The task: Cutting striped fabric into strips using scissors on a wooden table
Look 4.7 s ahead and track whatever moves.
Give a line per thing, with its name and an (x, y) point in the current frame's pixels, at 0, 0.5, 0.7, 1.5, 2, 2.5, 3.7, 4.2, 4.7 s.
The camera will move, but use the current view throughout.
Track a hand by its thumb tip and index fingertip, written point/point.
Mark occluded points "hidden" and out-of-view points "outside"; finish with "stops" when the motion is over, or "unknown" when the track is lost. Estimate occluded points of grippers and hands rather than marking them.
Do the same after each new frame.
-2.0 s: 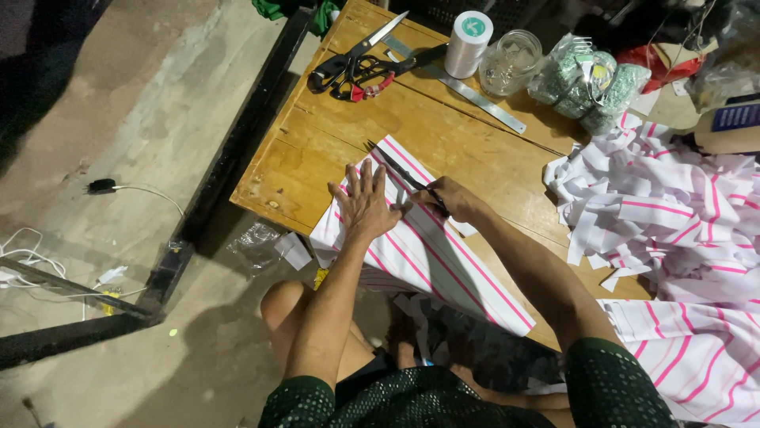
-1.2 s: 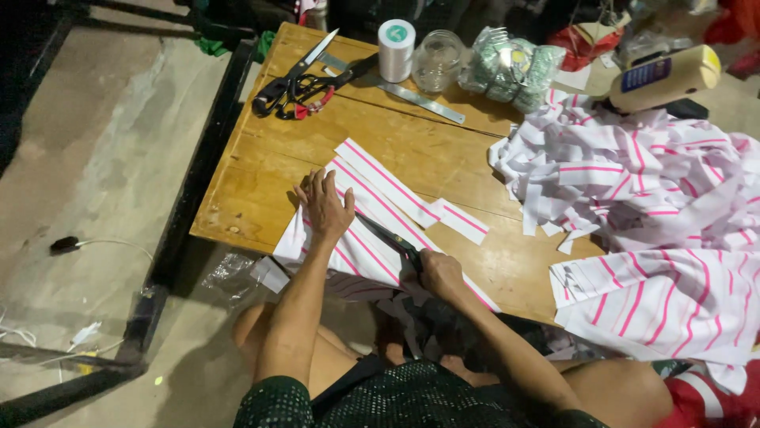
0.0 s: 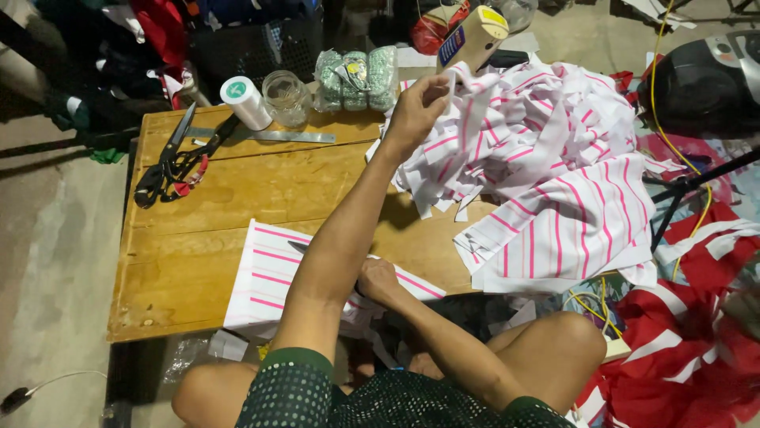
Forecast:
black tailor's scissors: (338, 267) (341, 250) (343, 248) (312, 201) (332, 241) (368, 227) (432, 251) (426, 255) (417, 252)
pink-striped white fabric piece: (311, 276) (324, 274) (326, 277) (291, 256) (282, 255) (271, 251) stops
left hand: (448, 101)/(450, 82) (317, 303)/(291, 285) (303, 293)/(271, 275) (258, 225)/(229, 205) (248, 219)/(221, 199) (332, 270)/(301, 249) (343, 276)/(304, 250) stops
right hand: (363, 275)/(365, 275) (366, 259)/(369, 258) (370, 256)/(369, 254) (335, 215)/(335, 212) (362, 244)/(360, 240) (381, 264)/(397, 253) (454, 270)/(469, 270) (444, 273)/(463, 275) (433, 275)/(451, 274)

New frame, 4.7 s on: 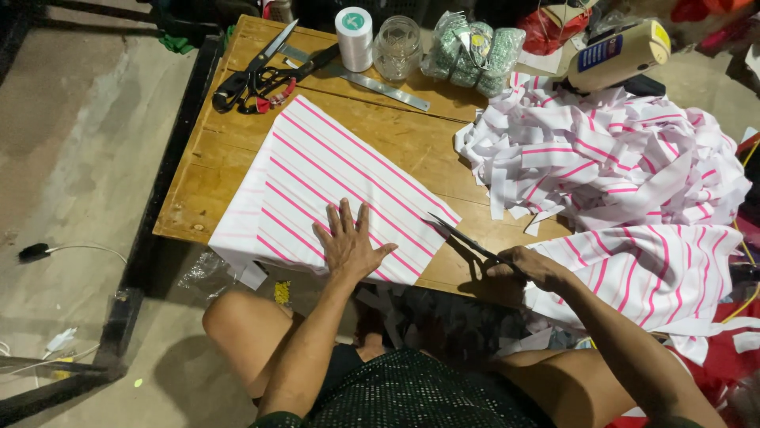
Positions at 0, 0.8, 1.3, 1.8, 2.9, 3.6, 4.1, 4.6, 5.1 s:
black tailor's scissors: (474, 245) (469, 243) (459, 238) (451, 233) (438, 225) (432, 221) (428, 218) (426, 218) (421, 215)
left hand: (397, 245)/(364, 205) (397, 246)/(364, 206) (397, 249)/(365, 208) (399, 252)/(366, 209) (403, 259)/(373, 215) (405, 263)/(376, 219) (404, 267)/(378, 220) stops
right hand: (485, 273)/(501, 277) (482, 268)/(494, 276) (463, 265)/(478, 270) (458, 258)/(476, 265) (448, 249)/(464, 257) (441, 246)/(457, 251) (435, 239)/(450, 247) (432, 240)/(449, 248) (423, 236)/(441, 242)

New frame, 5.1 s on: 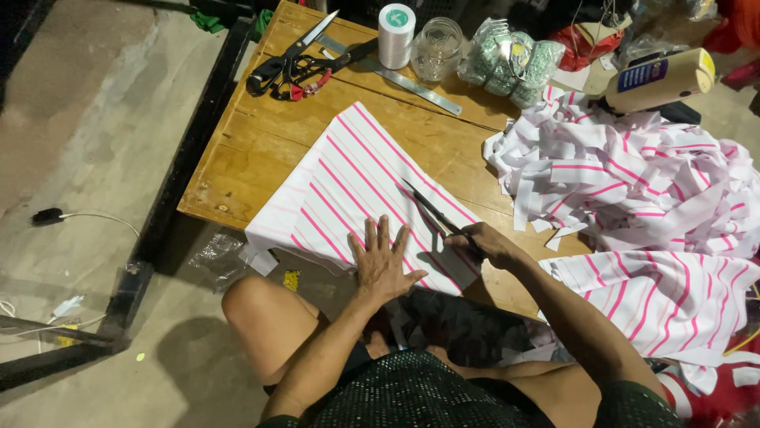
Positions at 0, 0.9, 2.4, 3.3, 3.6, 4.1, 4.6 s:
black tailor's scissors: (444, 220) (431, 204) (417, 199) (434, 228) (430, 222) (422, 211) (418, 205)
pink-striped white fabric piece: (368, 206) (368, 206) (367, 211) (377, 231) stops
left hand: (427, 274)/(406, 226) (427, 274)/(406, 226) (427, 286)/(410, 238) (394, 212)/(368, 172) stops
right hand: (445, 241)/(462, 249) (435, 226)/(451, 235) (420, 226)/(436, 237) (436, 253)/(452, 264) (435, 245)/(451, 256) (428, 234)/(440, 243) (423, 231)/(437, 240)

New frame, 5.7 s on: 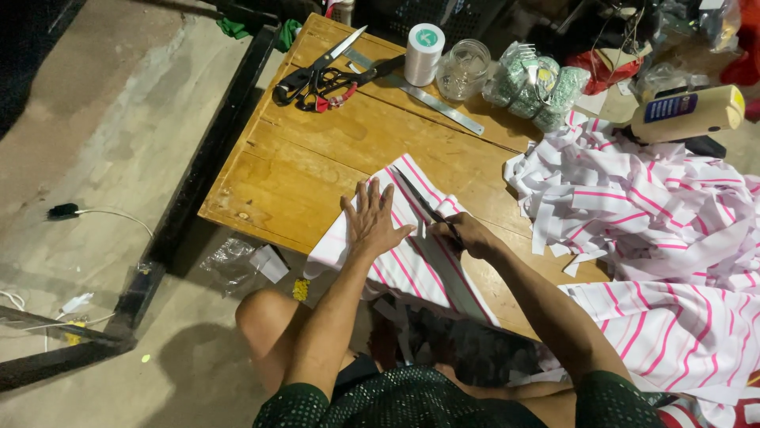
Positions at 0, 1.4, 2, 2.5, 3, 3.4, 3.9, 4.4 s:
black tailor's scissors: (429, 209) (407, 232) (410, 227) (417, 215) (432, 204) (455, 208) (429, 224) (437, 214)
pink-striped white fabric piece: (401, 245) (391, 243) (425, 244) (425, 244) (423, 250) (416, 231) (404, 209) (394, 205)
pink-striped fabric strip: (450, 203) (450, 203) (466, 204) hidden hidden hidden hidden hidden
left hand: (412, 228)/(390, 186) (396, 206)/(388, 186) (459, 194)/(459, 192) (531, 204)/(547, 191) (398, 239)/(382, 212) (397, 195)/(380, 166) (367, 148)/(358, 122) (381, 244)/(378, 218)
right hand: (427, 231)/(443, 239) (430, 261)/(432, 255) (423, 245)/(424, 248) (431, 235)/(435, 239) (453, 222)/(451, 222) (467, 240)/(476, 229) (454, 239)/(456, 233) (459, 230)/(461, 226)

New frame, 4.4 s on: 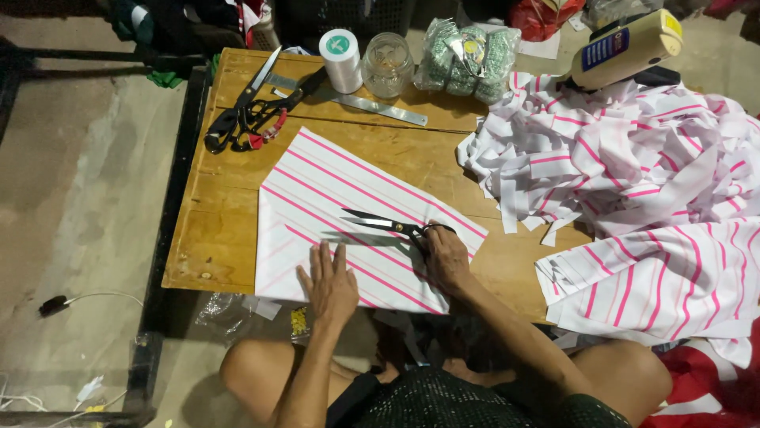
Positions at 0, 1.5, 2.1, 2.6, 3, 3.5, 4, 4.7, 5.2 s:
black tailor's scissors: (398, 227) (524, 300) (519, 291) (522, 292) (506, 283) (505, 285) (495, 277) (480, 267) (468, 260)
left hand: (350, 272)/(341, 246) (401, 259)/(371, 225) stops
right hand: (423, 238)/(425, 232) (546, 332)/(559, 334) (536, 320)/(549, 322) (543, 321)/(557, 325) (522, 317)/(538, 319) (522, 311)/(537, 316) (510, 305)/(525, 310) (494, 294)/(509, 298) (483, 288)/(501, 291)

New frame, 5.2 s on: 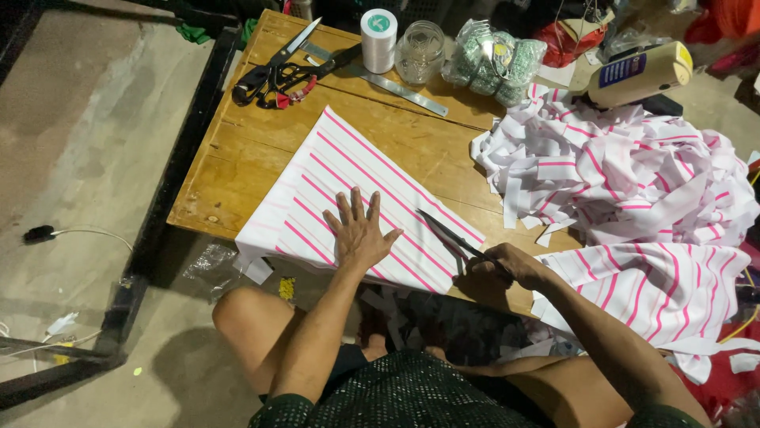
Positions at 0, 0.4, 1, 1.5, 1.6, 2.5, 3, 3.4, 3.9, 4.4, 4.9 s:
black tailor's scissors: (462, 243) (454, 236) (442, 226) (432, 216) (433, 217) (418, 203) (411, 198) (406, 196) (430, 194) (440, 218) (454, 240)
pink-striped white fabric piece: (357, 208) (357, 208) (357, 208) (357, 208) (357, 208) (357, 208) (357, 208) (357, 208) (370, 216) stops
left hand: (400, 231)/(375, 194) (398, 230)/(375, 193) (399, 230)/(375, 193) (401, 230)/(376, 193) (401, 231)/(376, 194) (402, 232)/(378, 194) (399, 233)/(378, 194) (400, 233)/(378, 195) (414, 249)/(399, 209) (354, 197)/(335, 170) (366, 191)/(344, 160)
right hand: (472, 270)/(488, 276) (464, 262)/(479, 269) (453, 251)/(467, 260) (441, 240)/(455, 248) (443, 238)/(458, 245) (424, 228)/(441, 234) (418, 224)/(434, 229) (413, 217)/(427, 224) (429, 226)/(446, 219) (442, 247)/(459, 239) (458, 266)/(475, 275)

